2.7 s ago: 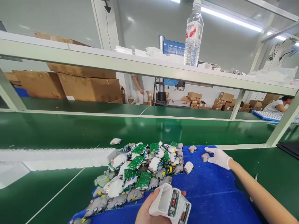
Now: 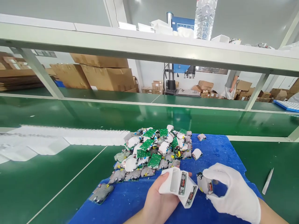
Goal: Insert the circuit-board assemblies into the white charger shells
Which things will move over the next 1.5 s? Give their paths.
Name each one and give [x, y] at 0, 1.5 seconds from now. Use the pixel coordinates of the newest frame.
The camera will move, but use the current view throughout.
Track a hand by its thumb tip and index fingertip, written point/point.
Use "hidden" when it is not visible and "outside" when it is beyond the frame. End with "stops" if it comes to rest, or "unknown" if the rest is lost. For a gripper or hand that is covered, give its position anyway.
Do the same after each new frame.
bunch of three white charger shells: [179, 186] [179, 198]
grey-padded circuit-board assembly: [204, 184] [187, 214]
left hand: [171, 171]/[178, 169] [175, 197]/[188, 173]
right hand: [211, 195]/[203, 186] [163, 192]/[160, 191]

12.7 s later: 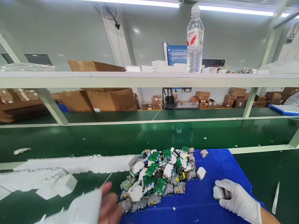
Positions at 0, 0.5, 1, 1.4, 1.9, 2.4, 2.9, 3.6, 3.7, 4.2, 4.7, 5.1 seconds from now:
bunch of three white charger shells: hidden hidden hidden [185, 203] [186, 210] [187, 212] [188, 212] [189, 210] [189, 210] [192, 212] [192, 212] [189, 207]
white-padded circuit-board assembly: [219, 193] [218, 191] [218, 192] [209, 189] [208, 208] [207, 211] [208, 209] [206, 204] [205, 204] [207, 213] [205, 216] [202, 209]
right hand: [224, 200]/[219, 197] [223, 196]/[218, 182] [219, 195]/[221, 195] [213, 194]/[207, 186] [215, 212]/[211, 197] [212, 214]/[208, 199] [213, 211]/[209, 198] [212, 211]/[208, 196] [212, 210]/[208, 196] [210, 211]/[196, 196] [201, 209]/[195, 212] [206, 217]/[199, 198]

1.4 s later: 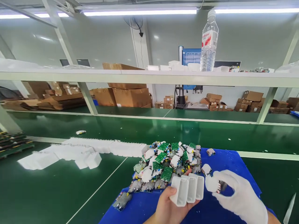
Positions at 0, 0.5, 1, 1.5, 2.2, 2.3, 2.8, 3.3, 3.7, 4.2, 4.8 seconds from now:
bunch of three white charger shells: [187, 189] [188, 194] [189, 196] [190, 197] [191, 197] [191, 197] [193, 199] [194, 199] [191, 194] [191, 192] [189, 190]
white-padded circuit-board assembly: [213, 184] [210, 199] [209, 201] [210, 200] [208, 195] [207, 195] [208, 202] [205, 205] [203, 198] [202, 195] [200, 191]
left hand: [176, 185]/[188, 173] [176, 205]/[193, 171] [180, 209]/[196, 173] [182, 206]/[196, 175] [183, 195]/[195, 174] [182, 195]/[195, 175] [185, 192]/[202, 191] [188, 193]/[205, 196] [185, 188]/[200, 186] [185, 187]/[198, 185] [183, 183]/[192, 179]
right hand: [216, 188]/[210, 180] [216, 204]/[213, 190] [213, 205]/[211, 191] [214, 202]/[211, 190] [213, 202]/[211, 188] [213, 201]/[210, 188] [211, 200]/[198, 187] [203, 197]/[197, 201] [207, 207]/[202, 189] [204, 219]/[199, 203] [214, 170]/[215, 160]

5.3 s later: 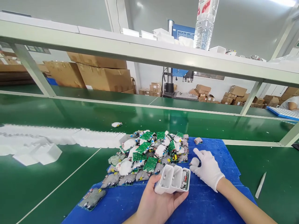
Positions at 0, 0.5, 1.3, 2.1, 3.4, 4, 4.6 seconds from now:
bunch of three white charger shells: [173, 179] [172, 180] [173, 187] [174, 189] [183, 196] [174, 188] [178, 195]
white-padded circuit-board assembly: [185, 179] [186, 179] [186, 176] [187, 180] [197, 200] [186, 192] [189, 202]
white-padded circuit-board assembly: [195, 162] [195, 161] [190, 187] [189, 192] [186, 196] [170, 190] [176, 196]
grey-padded circuit-board assembly: [198, 141] [198, 141] [198, 141] [198, 141] [198, 141] [199, 147] [181, 156]
left hand: [168, 173]/[176, 170] [166, 176]/[176, 167] [166, 187]/[178, 164] [167, 196]/[182, 165] [172, 190]/[190, 187] [170, 176]/[188, 178] [172, 182]/[190, 184]
right hand: [196, 165]/[195, 150] [196, 164]/[197, 155] [193, 199]/[187, 187] [193, 200]/[190, 186] [192, 180]/[184, 174] [196, 150]/[196, 144] [175, 161]/[172, 155]

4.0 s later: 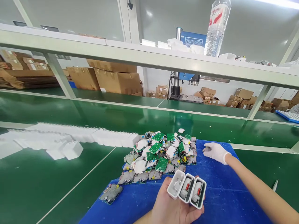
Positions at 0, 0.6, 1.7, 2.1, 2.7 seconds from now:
bunch of three white charger shells: [187, 188] [190, 195] [189, 192] [186, 191] [186, 189]
white-padded circuit-board assembly: [198, 192] [201, 202] [200, 198] [197, 202] hidden
white-padded circuit-board assembly: [186, 188] [190, 194] [189, 190] [188, 192] [189, 188]
grey-padded circuit-board assembly: [206, 149] [193, 157] [204, 160] [208, 161] [208, 161]
left hand: [182, 176]/[199, 179] [184, 182]/[202, 185] [183, 182]/[200, 183] [184, 182]/[198, 188] [184, 182]/[198, 187]
right hand: [204, 153]/[203, 146] [188, 162]/[183, 156] [197, 162]/[190, 160] [198, 193]/[186, 181] [200, 194]/[187, 187]

